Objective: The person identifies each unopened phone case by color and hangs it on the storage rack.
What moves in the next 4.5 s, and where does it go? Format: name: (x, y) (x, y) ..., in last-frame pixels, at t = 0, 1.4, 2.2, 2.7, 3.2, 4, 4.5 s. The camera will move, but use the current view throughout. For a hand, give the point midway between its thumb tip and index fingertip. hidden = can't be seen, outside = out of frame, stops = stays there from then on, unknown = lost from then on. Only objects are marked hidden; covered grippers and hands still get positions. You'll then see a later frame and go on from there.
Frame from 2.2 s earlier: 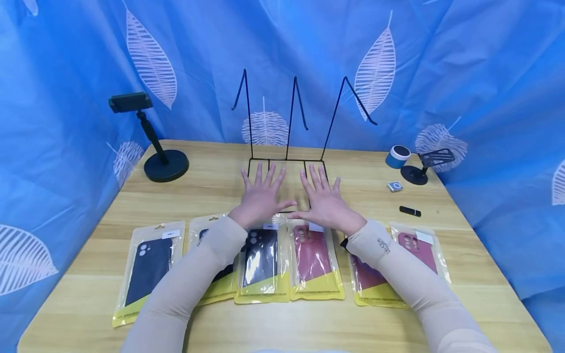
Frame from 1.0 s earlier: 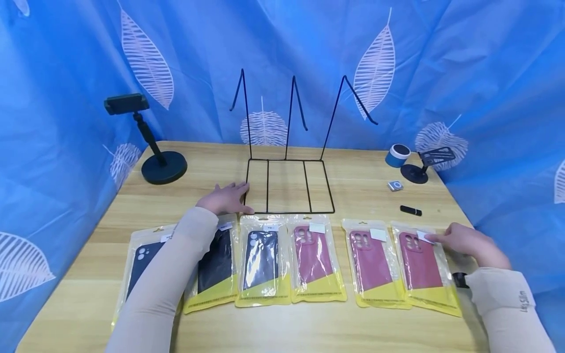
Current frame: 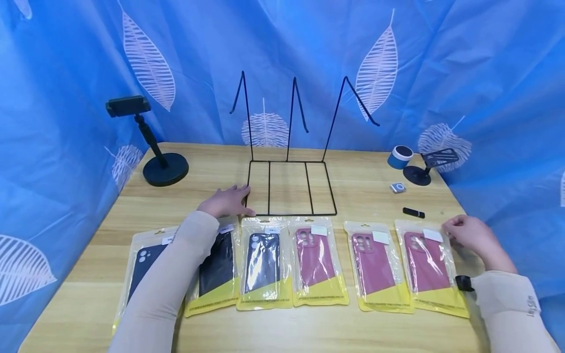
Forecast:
pink phone case in yellow pouch: hidden (385, 180) (362, 160) (363, 159) (360, 157) (345, 126) (338, 123)
left hand: (252, 200) (252, 202) (284, 224) unknown

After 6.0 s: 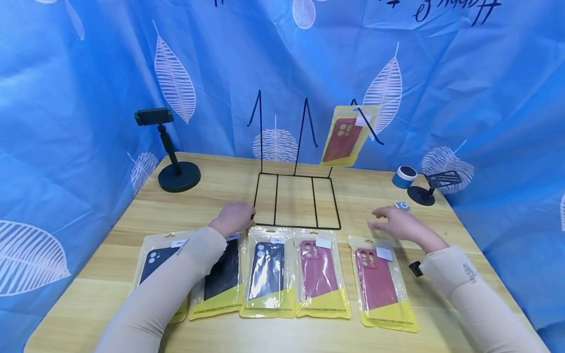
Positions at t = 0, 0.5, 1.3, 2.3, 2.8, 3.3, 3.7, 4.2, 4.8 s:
pink phone case in yellow pouch: (378, 281) (378, 281) (377, 272) (374, 245) (377, 187) (376, 176) (368, 175) (358, 161) (354, 149)
right hand: (372, 219) (384, 242) (388, 237) (397, 204) (412, 162) (411, 138) (398, 136) (392, 125) (384, 114)

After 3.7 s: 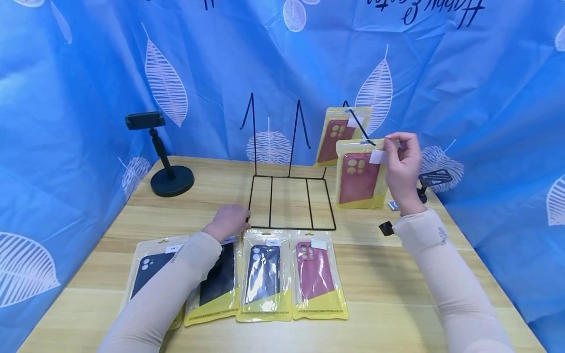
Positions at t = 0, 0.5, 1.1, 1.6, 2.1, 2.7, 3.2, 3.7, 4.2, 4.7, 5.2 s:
pink phone case in yellow pouch: (361, 175) (351, 161) (348, 149) (343, 144) (340, 141) stops
pink phone case in yellow pouch: (315, 274) (315, 274) (315, 274) (315, 274) (315, 274) (315, 274) (315, 274) (316, 276) (315, 279) (318, 264) (320, 243)
right hand: (390, 136) (383, 125) (375, 115) (372, 111) (372, 111) (354, 167) (324, 236) (326, 243) (331, 239) (335, 219) (341, 203)

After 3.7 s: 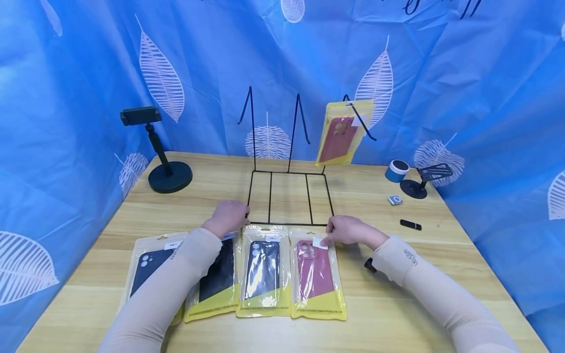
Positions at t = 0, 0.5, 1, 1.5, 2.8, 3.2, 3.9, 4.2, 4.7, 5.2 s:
pink phone case in yellow pouch: (315, 273) (315, 275) (317, 260) (319, 240) (302, 179) (298, 171) (294, 146) (293, 140) (293, 129) (291, 129)
right hand: (326, 239) (330, 235) (335, 215) (341, 199) (334, 141) (326, 137) (315, 123) (311, 117) (305, 111) (306, 114)

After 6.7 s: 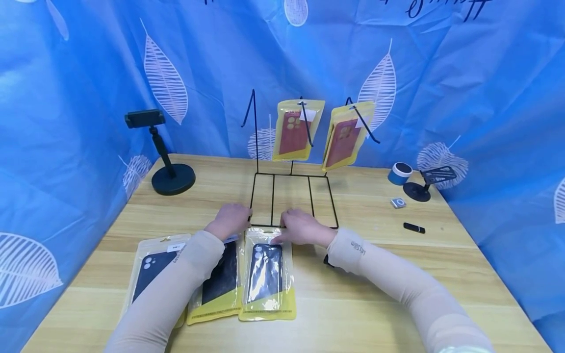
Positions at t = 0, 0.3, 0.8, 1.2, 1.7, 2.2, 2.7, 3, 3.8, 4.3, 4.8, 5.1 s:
black phone case in yellow pouch: (267, 274) (267, 274) (273, 261) (285, 221) (305, 182) (305, 181) (307, 178) (305, 173) (303, 150) (298, 143) stops
right hand: (277, 238) (278, 241) (285, 225) (302, 197) (329, 154) (325, 151) (322, 146) (320, 140) (316, 117) (315, 113) (319, 126) (326, 154)

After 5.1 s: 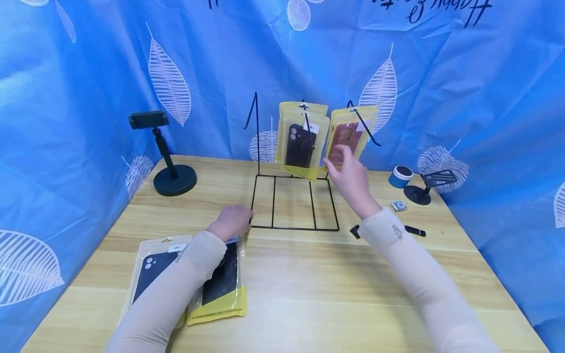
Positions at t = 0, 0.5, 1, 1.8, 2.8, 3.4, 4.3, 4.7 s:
black phone case in yellow pouch: (221, 277) (221, 277) (221, 277) (220, 276) (247, 214) (250, 181) (252, 162) (252, 156)
left hand: (248, 226) (248, 226) (249, 225) (208, 243) (228, 189) (232, 145) (237, 122) (238, 120)
right hand: (328, 156) (324, 216) (323, 217) unknown

